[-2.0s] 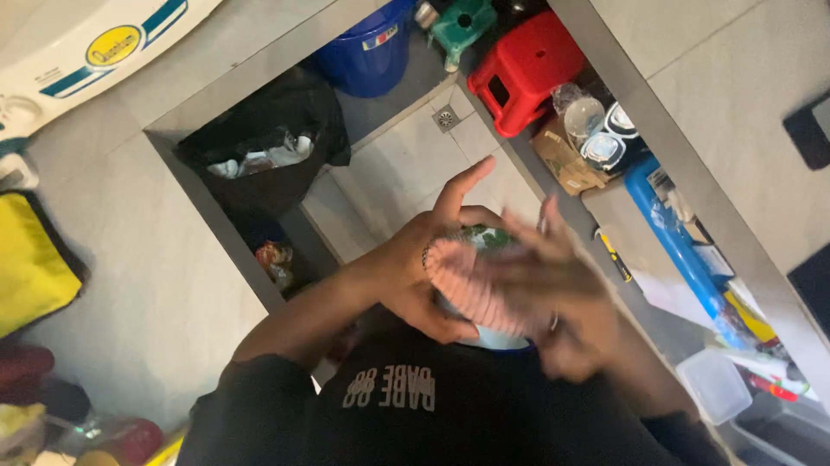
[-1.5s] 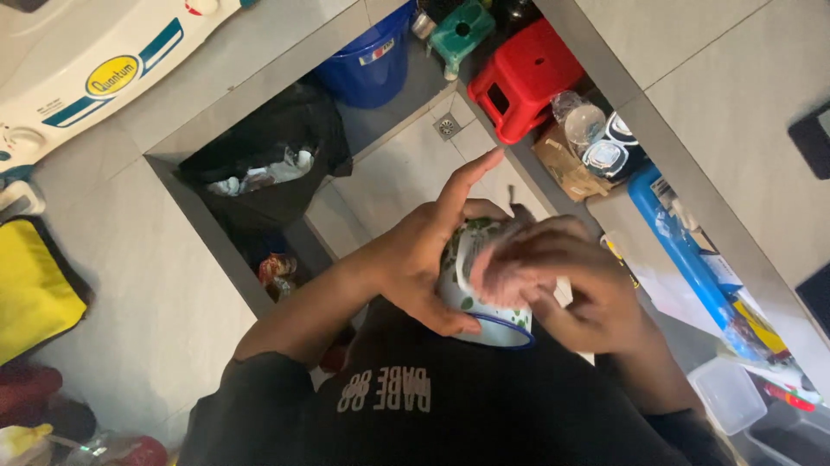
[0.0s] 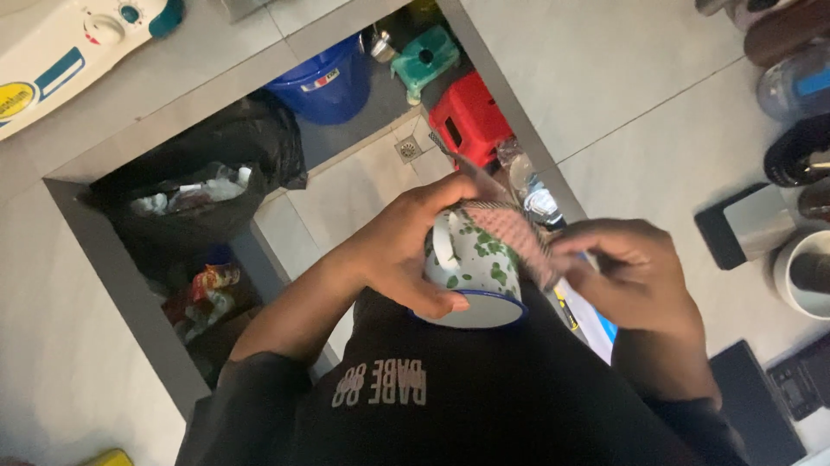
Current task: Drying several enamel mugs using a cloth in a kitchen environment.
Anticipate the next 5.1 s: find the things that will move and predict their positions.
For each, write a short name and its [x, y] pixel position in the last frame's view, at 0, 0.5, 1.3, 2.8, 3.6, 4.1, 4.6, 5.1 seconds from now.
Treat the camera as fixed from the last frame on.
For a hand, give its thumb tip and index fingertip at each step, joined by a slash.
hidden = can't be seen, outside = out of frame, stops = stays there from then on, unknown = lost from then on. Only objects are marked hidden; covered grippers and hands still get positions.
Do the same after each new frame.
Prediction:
green-speckled enamel mug with blue rim: [472, 268] [339, 321] [168, 381] [204, 348] [407, 183] [499, 158] [428, 164] [300, 225]
pink cloth with checked trim: [508, 227] [363, 242] [217, 317] [259, 298] [435, 161] [504, 112] [459, 148] [349, 194]
left hand: [460, 301]/[481, 214] [338, 358]/[324, 170] [160, 413]/[188, 220] [189, 377]/[224, 191] [408, 223]/[417, 39] [488, 207]/[479, 24] [433, 216]/[406, 19] [292, 276]/[272, 80]
right hand: [558, 255]/[554, 245] [380, 305]/[368, 273] [228, 380]/[218, 343] [277, 339]/[262, 309] [450, 216]/[439, 202] [517, 159]/[507, 156] [472, 199]/[472, 194] [362, 223]/[352, 205]

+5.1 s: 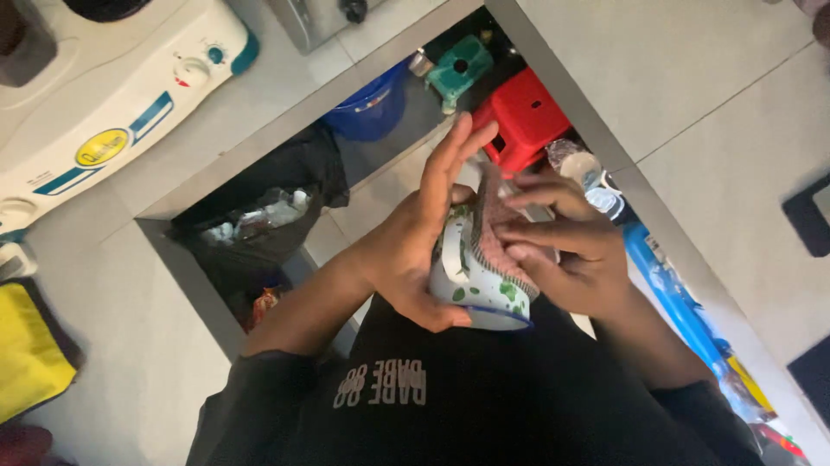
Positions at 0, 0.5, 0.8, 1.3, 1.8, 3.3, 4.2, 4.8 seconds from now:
green-speckled enamel mug with blue rim: [477, 273] [377, 322] [365, 340] [335, 334] [437, 326] [754, 283] [712, 174] [671, 85]
pink cloth with checked trim: [498, 233] [406, 283] [393, 285] [380, 302] [474, 283] [764, 261] [702, 176] [663, 110]
left hand: [466, 323]/[445, 132] [371, 358]/[365, 162] [360, 387]/[336, 188] [334, 375]/[326, 200] [399, 381]/[378, 178] [743, 330]/[741, 127] [680, 242]/[703, 28] [624, 158]/outside
right hand: [514, 262]/[503, 244] [431, 334]/[409, 293] [413, 326]/[395, 302] outside/[382, 373] [536, 411]/[466, 298] [820, 336]/[745, 296] [710, 193]/[703, 124] [666, 154]/[662, 95]

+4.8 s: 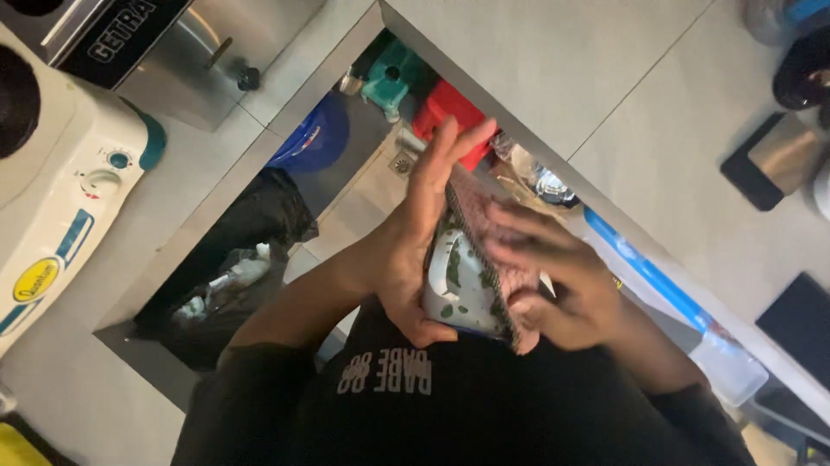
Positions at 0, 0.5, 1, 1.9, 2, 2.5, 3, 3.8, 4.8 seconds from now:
green-speckled enamel mug with blue rim: [463, 282] [483, 232] [553, 165] [720, 100] [725, 106] [719, 110] [697, 126] [723, 108] [738, 94]
pink cloth with checked trim: [498, 252] [514, 165] [592, 145] [714, 55] [714, 43] [731, 80] [704, 90] [687, 90] [683, 112]
left hand: [448, 342]/[439, 138] [466, 240]/[465, 74] [556, 141]/outside [726, 62]/outside [715, 79]/outside [706, 78]/outside [697, 129]/outside [735, 123]/outside [702, 193]/outside
right hand: [509, 299]/[493, 237] [521, 228]/[480, 211] [619, 179]/[562, 119] [721, 78]/[670, 38] [732, 131]/[697, 70] [755, 120]/[713, 57] [765, 120]/[676, 91] [737, 130]/[656, 136] [702, 89]/[637, 74]

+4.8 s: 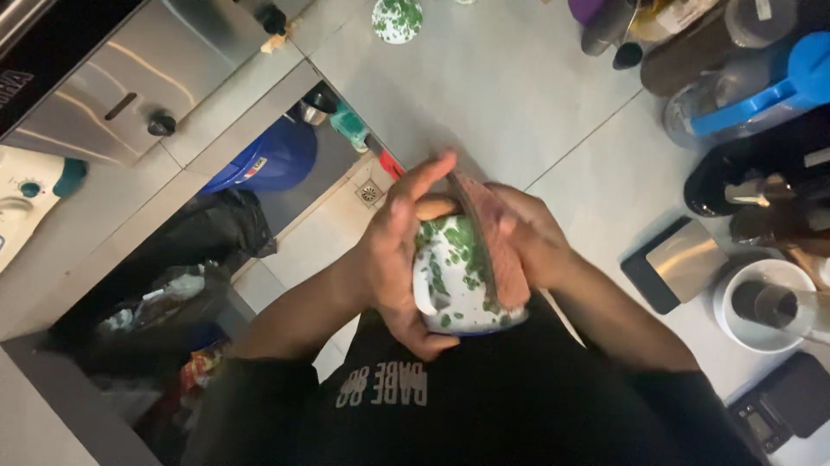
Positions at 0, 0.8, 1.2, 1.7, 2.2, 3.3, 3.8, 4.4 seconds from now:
green-speckled enamel mug with blue rim: [462, 274] [369, 363] [255, 417] [121, 454] outside outside outside outside
pink cloth with checked trim: [495, 241] [383, 295] [214, 344] [166, 407] [226, 444] outside outside outside
left hand: [460, 344]/[396, 192] [334, 356]/[309, 187] [229, 402]/[228, 288] [79, 446]/[97, 274] outside/[200, 331] outside outside outside/[466, 462]
right hand: [503, 227]/[469, 192] [423, 333]/[409, 303] [255, 377]/[218, 351] [195, 458]/[165, 418] outside/[242, 448] outside outside [604, 428]/[581, 353]

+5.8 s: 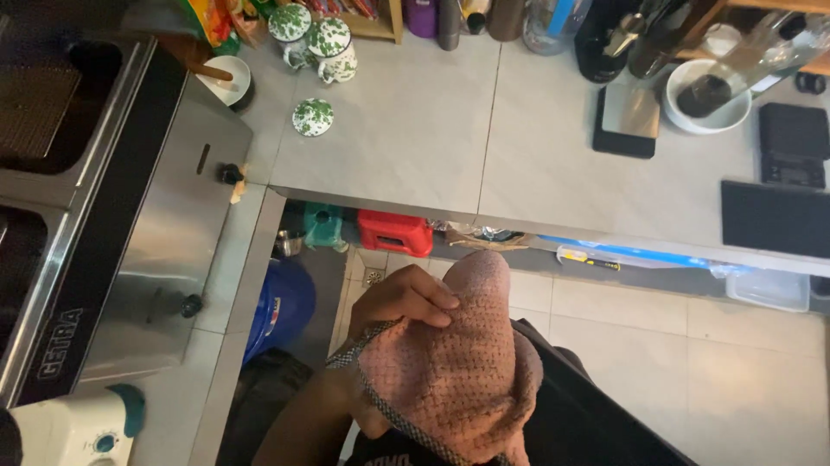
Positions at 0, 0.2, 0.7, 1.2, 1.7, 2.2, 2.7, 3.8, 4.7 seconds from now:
green-speckled enamel mug with blue rim: hidden hidden hidden [464, 265] [525, 153] [552, 124] [593, 148] [440, 331] [376, 437]
pink cloth with checked trim: [456, 365] [434, 359] [411, 318] [486, 244] [548, 144] [555, 114] [573, 109] [471, 247] [399, 392]
left hand: [380, 426]/[446, 320] [366, 421]/[424, 313] [340, 363]/[405, 279] [454, 228]/[436, 135] [520, 144]/[435, 54] [561, 163]/[462, 71] [586, 151]/[528, 98] [391, 359]/[401, 286] [340, 442]/[296, 313]
right hand: [553, 215]/[518, 181] [533, 216]/[500, 183] [518, 315]/[461, 244] [537, 256]/[484, 198] [592, 163]/[544, 131] [612, 107]/[544, 100] [636, 204]/[609, 68] [510, 357]/[454, 317] [449, 452]/[397, 399]

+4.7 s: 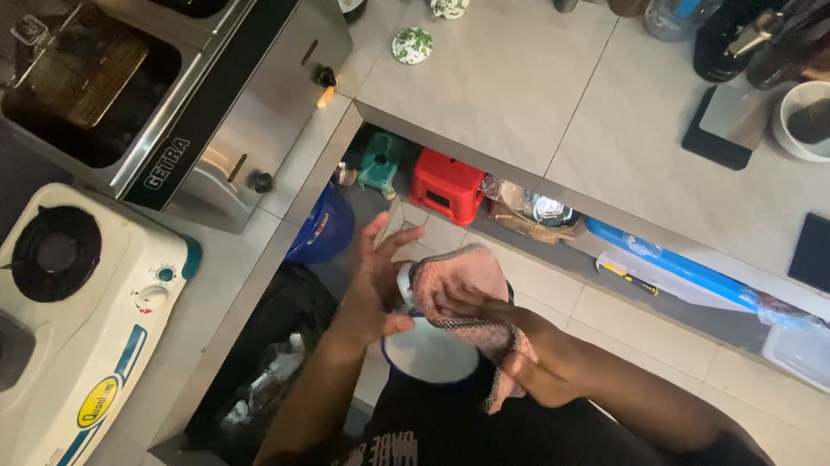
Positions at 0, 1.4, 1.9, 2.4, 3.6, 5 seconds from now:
green-speckled enamel mug with blue rim: [433, 337] [461, 345] [472, 324] [454, 345] [557, 260] [619, 260]
pink cloth with checked trim: [469, 300] [503, 351] [494, 242] [455, 282] [590, 222] [590, 223]
left hand: [406, 325]/[385, 211] [432, 333]/[445, 284] [431, 340]/[430, 279] [414, 339]/[409, 256] [571, 240]/[528, 137] [611, 245]/[515, 156]
right hand: [513, 358]/[459, 313] [553, 336]/[473, 278] [540, 275]/[478, 224] [499, 326]/[456, 287] [653, 256]/[593, 259] [619, 228]/[578, 208]

